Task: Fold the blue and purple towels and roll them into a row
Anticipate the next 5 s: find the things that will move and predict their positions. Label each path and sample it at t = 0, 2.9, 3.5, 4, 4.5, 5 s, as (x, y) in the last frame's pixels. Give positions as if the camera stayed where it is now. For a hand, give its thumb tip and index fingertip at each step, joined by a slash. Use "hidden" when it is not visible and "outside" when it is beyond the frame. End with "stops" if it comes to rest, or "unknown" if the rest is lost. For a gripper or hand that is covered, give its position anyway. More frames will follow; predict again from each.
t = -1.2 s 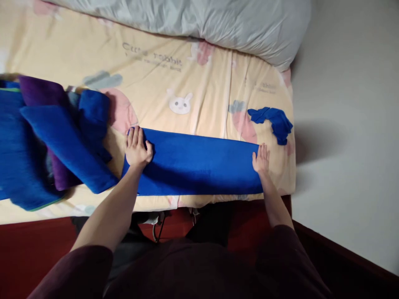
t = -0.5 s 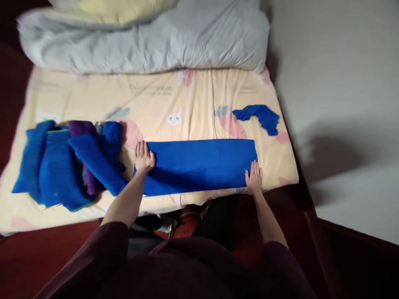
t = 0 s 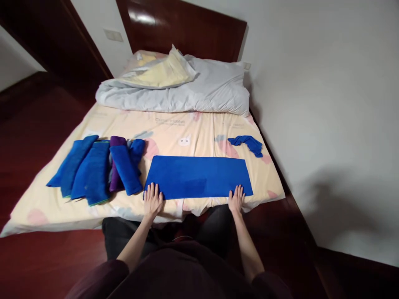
blue towel: (199, 177) (201, 180) (194, 167) (181, 178) (176, 162) (177, 169)
left hand: (162, 194)/(157, 184) (201, 145)/(203, 145) (161, 139)/(163, 134) (125, 154)/(132, 144) (139, 129)/(137, 126) (145, 188)/(144, 183)
right hand: (232, 191)/(237, 186) (229, 192)/(229, 188) (234, 163)/(237, 159) (228, 166)/(232, 158) unknown

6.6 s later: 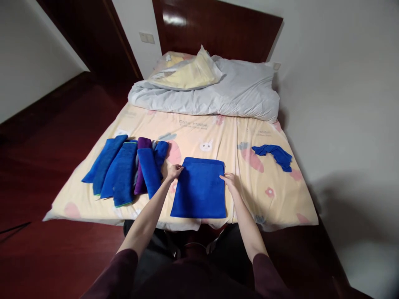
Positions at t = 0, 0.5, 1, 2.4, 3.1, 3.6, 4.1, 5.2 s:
left hand: (184, 167)/(183, 168) (184, 159)/(185, 160) (188, 160)/(188, 159) (189, 201)/(188, 189) (175, 216)/(174, 203) (174, 211)/(175, 200) (172, 210)/(178, 200) (176, 197)/(178, 196)
right hand: (220, 175)/(223, 175) (223, 163)/(222, 165) (220, 164)/(221, 164) (212, 198)/(216, 187) (223, 214)/(224, 203) (226, 216)/(227, 206) (226, 214)/(225, 203) (222, 204)/(221, 200)

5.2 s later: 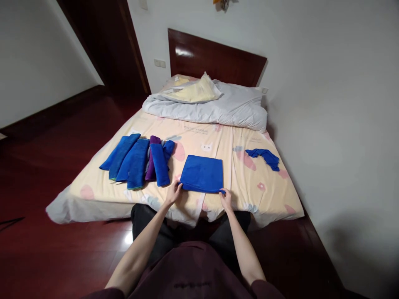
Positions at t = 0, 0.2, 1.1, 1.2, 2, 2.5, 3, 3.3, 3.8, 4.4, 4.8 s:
blue towel: (203, 174) (201, 180) (201, 182) (201, 182) (201, 183) (201, 182) (201, 181) (201, 182) (200, 186) stops
left hand: (181, 184)/(182, 185) (179, 188)/(180, 189) (178, 190)/(178, 192) (178, 190)/(178, 192) (179, 191)/(178, 191) (184, 199)/(186, 194) (178, 198)/(185, 191) (178, 196)/(182, 192) (179, 193)/(177, 196) stops
right hand: (221, 193)/(220, 190) (221, 194)/(221, 195) (223, 193)/(221, 196) (223, 194)/(221, 196) (222, 194)/(222, 195) (216, 202)/(214, 196) (221, 201)/(215, 193) (223, 200)/(217, 195) (220, 196)/(220, 197) stops

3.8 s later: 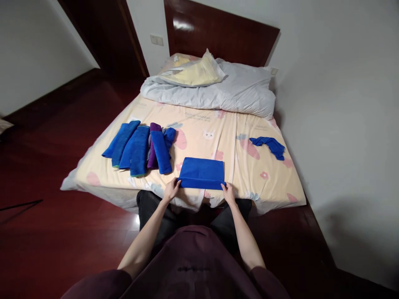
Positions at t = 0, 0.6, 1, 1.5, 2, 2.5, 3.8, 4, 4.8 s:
left hand: (181, 180)/(180, 183) (180, 181)/(179, 182) (180, 182)/(178, 182) (180, 184)/(184, 182) (182, 190)/(183, 179) (179, 185)/(183, 179) (179, 181)/(180, 178) stops

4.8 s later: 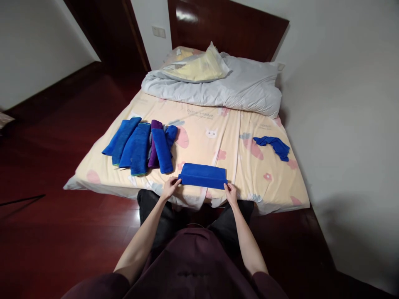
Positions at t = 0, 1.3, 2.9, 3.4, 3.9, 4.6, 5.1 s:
left hand: (181, 179)/(180, 180) (181, 180)/(183, 180) (181, 181)/(182, 177) (180, 179)/(179, 181) (180, 177)/(179, 177) (180, 177)/(178, 177) (188, 184)/(189, 188)
right hand: (225, 184)/(224, 187) (225, 185)/(223, 183) (225, 187)/(223, 180) (224, 185)/(224, 188) (224, 184)/(223, 189) (223, 184)/(223, 187) (208, 184)/(209, 176)

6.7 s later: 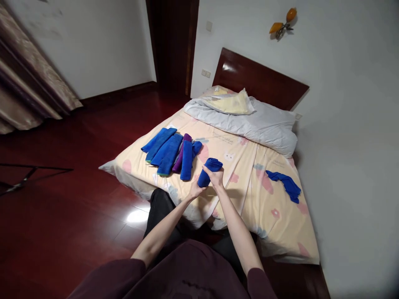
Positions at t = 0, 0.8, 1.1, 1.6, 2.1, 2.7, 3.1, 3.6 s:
blue towel: (209, 169) (201, 165) (200, 165) (200, 165) (200, 158) stops
right hand: (204, 166)/(207, 166) (196, 159)/(202, 157) (196, 160)/(202, 158) (196, 160)/(201, 158) (202, 157)/(219, 150) (205, 168)/(215, 160) (249, 189)/(251, 187) unknown

